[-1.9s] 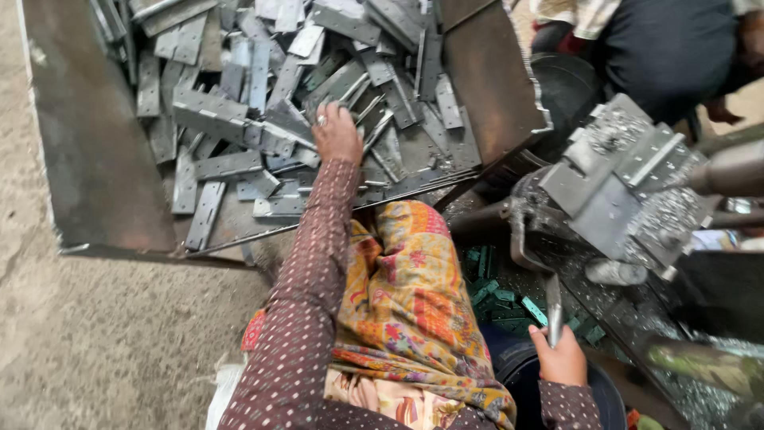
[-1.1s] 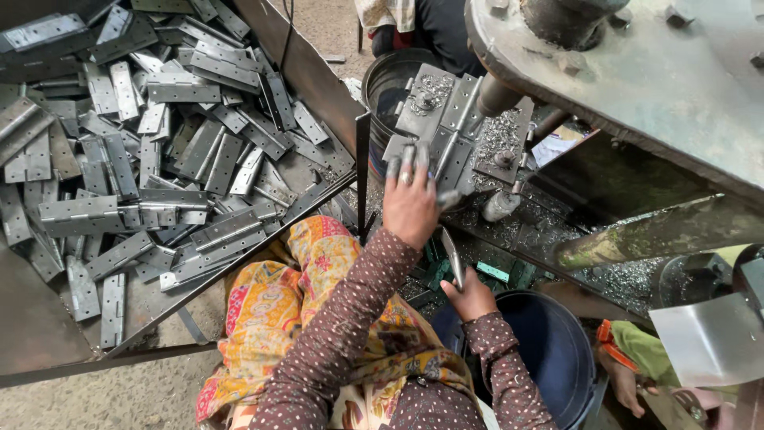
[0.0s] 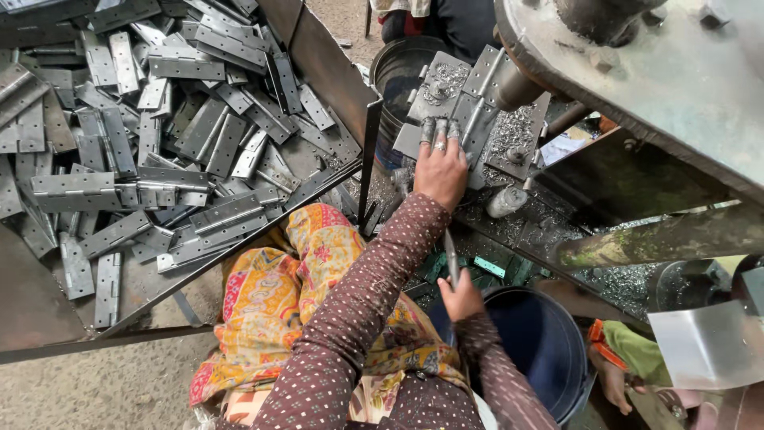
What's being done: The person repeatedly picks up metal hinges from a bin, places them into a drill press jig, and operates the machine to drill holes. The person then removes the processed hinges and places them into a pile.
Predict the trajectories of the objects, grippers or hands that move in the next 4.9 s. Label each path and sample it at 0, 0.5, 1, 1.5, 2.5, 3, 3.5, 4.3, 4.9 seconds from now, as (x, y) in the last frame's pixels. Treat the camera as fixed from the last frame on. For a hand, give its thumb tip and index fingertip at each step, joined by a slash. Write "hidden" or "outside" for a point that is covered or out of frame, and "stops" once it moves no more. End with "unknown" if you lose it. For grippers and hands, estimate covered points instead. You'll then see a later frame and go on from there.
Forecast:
steel hinge with holes: (472, 123) (472, 119) (479, 116) (481, 102) (442, 143) (469, 140) (472, 123) (477, 109) (482, 97)
left hand: (456, 157)/(453, 152) (456, 160)/(453, 153) (460, 160)/(458, 155) (462, 139)/(457, 139) (460, 169)/(447, 155) (456, 179)/(449, 165) (459, 158)/(456, 149) (465, 154)/(457, 149) (463, 147)/(462, 142)

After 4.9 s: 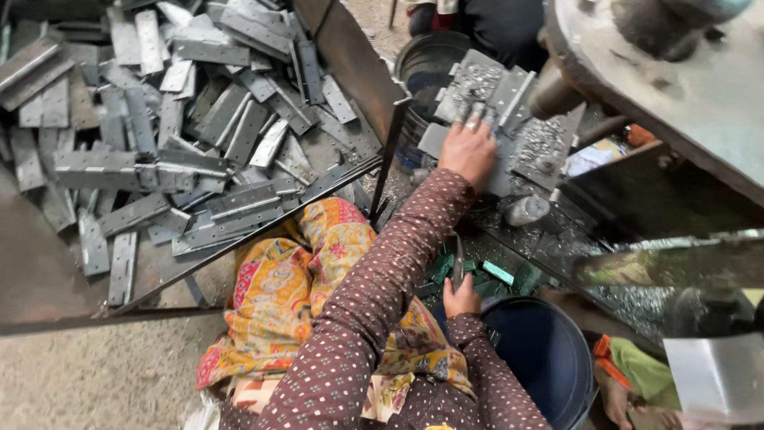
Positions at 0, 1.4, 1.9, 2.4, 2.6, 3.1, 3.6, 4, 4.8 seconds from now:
bent metal lever handle: (458, 263) (483, 247) (483, 248) (484, 249) (486, 250) (474, 266) (477, 256) (482, 255) (474, 259)
steel hinge with holes: hidden hidden hidden (278, 146) (280, 152) (266, 166) (268, 159) (270, 154) (461, 110)
left hand: (488, 148)/(487, 144) (274, 177)/(274, 174) (265, 181)/(268, 175) (260, 171)/(261, 161) (256, 177)/(255, 164) (254, 206)/(244, 188) (269, 209)/(260, 194) (260, 174)/(254, 159) (417, 146)/(432, 122)
right hand: (449, 281)/(463, 280) (468, 272)/(482, 278) (468, 273)/(483, 279) (468, 273)/(483, 278) (472, 275)/(487, 280) (462, 289)/(477, 288) stops

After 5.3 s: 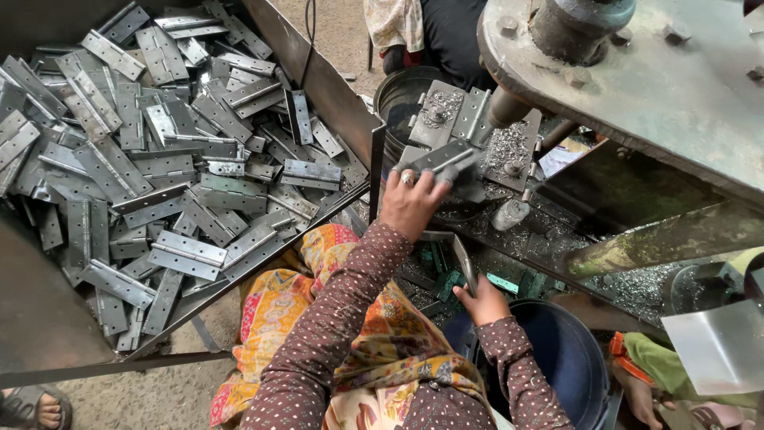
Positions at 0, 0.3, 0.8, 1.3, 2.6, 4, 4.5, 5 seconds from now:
bent metal lever handle: (464, 263) (466, 263) (462, 263) (455, 276) (463, 267) stops
steel hinge with holes: (441, 162) (441, 160) (458, 159) (455, 160) (466, 137) (457, 188) (436, 171) (463, 169)
left hand: (431, 189)/(445, 172) (452, 198)/(436, 169) (452, 198)/(446, 187) (446, 193)/(444, 181) (454, 173)/(450, 164) (450, 224)/(449, 209) (485, 173)/(476, 172) (466, 199)/(451, 178)

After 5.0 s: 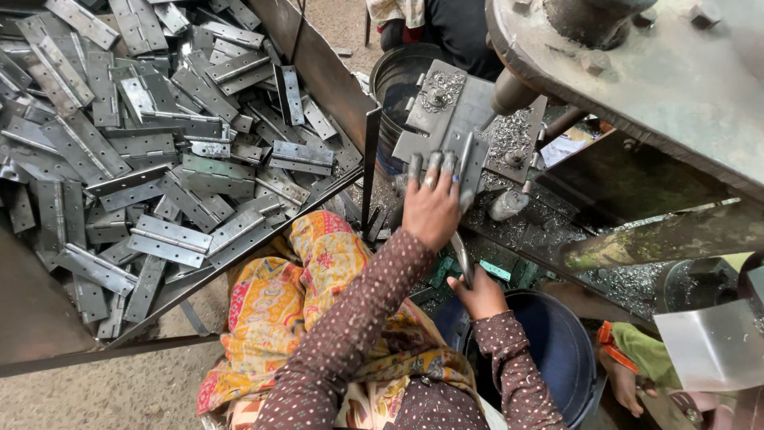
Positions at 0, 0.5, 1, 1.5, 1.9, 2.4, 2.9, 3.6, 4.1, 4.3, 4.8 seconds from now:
bent metal lever handle: (462, 257) (446, 262) (449, 257) (443, 265) (458, 256) (463, 257) (469, 245) (461, 252) (464, 259) (467, 250) (456, 255)
steel hinge with holes: (466, 159) (461, 145) (468, 123) (471, 118) (472, 103) (477, 102) (477, 102) (477, 102) (477, 102) (477, 102) (471, 90)
greenish steel hinge: (218, 177) (218, 177) (218, 177) (218, 177) (218, 177) (218, 177) (218, 166) (358, 175) (446, 191) (460, 159) (455, 144)
left hand: (467, 191)/(452, 167) (451, 183)/(446, 174) (451, 164)/(448, 158) (456, 159)/(454, 154) (454, 154)/(453, 147) (435, 183)/(435, 159) (211, 159)/(194, 140) (372, 201)/(373, 197) (450, 236)/(456, 228) (462, 221)/(470, 208) (444, 178)/(444, 161)
right hand: (451, 281)/(468, 282) (438, 283)/(452, 282) (432, 279)/(445, 279) (436, 282)/(448, 282) (446, 289)/(461, 289) (447, 282)/(461, 281) (457, 273)/(474, 278) (451, 278)/(469, 279) (454, 277)/(472, 278) (452, 277)/(470, 279) (445, 279)/(463, 277)

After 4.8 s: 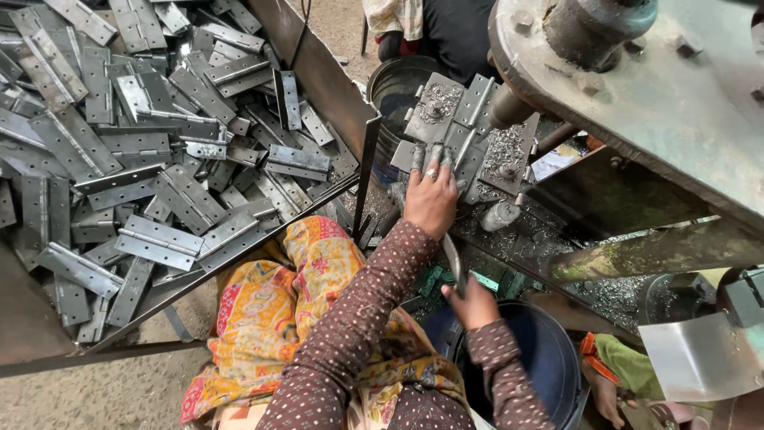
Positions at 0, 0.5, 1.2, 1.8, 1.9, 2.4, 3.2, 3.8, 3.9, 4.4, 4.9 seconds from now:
greenish steel hinge: (462, 154) (466, 160) (473, 126) (477, 116) (482, 115) (475, 117) (468, 193) (431, 147) (439, 152) (458, 171) (469, 153)
left hand: (448, 187)/(449, 170) (457, 196)/(449, 183) (460, 168)/(458, 162) (459, 158)/(459, 157) (462, 153)/(459, 153) (455, 155)/(455, 153) (450, 227)/(453, 212) (471, 169)/(467, 141) (457, 167)/(436, 135) (471, 206)/(446, 186) (455, 199)/(452, 182)
right hand: (444, 286)/(461, 285) (447, 291)/(464, 284) (445, 293)/(461, 295) (443, 293)/(459, 294) (438, 288)/(452, 290) (443, 293)/(458, 295) (447, 286)/(464, 285) (449, 286)/(463, 288) (448, 288)/(464, 290) (446, 288)/(461, 288) (435, 287)/(446, 288)

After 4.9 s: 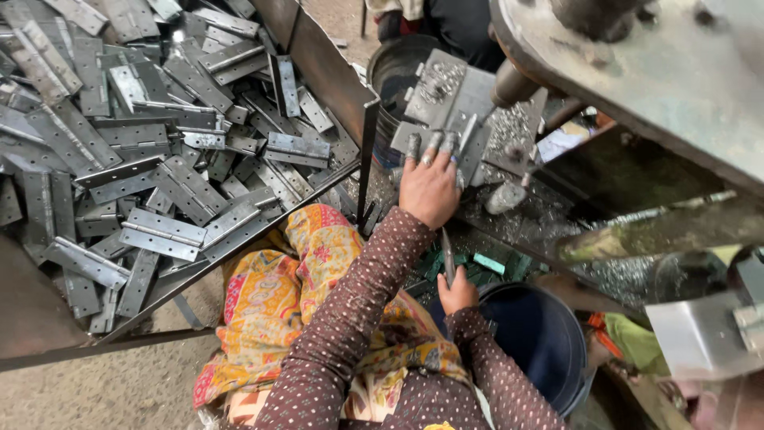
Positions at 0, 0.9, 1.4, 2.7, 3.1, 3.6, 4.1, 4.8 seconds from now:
greenish steel hinge: (464, 141) (463, 140) (458, 129) (474, 118) (483, 89) (481, 102) (479, 86) (481, 98)
left hand: (452, 189)/(448, 171) (448, 172)/(444, 162) (448, 161)/(441, 156) (455, 167)/(454, 157) (464, 143)/(458, 145) (467, 135)/(458, 135) (464, 137)/(458, 133) (453, 139)/(449, 137)
right hand: (435, 277)/(447, 277) (442, 281)/(458, 280) (437, 279)/(450, 280) (443, 285)/(457, 283) (439, 279)/(450, 280) (448, 281)/(466, 284) (440, 277)/(453, 279) (433, 273)/(446, 271)

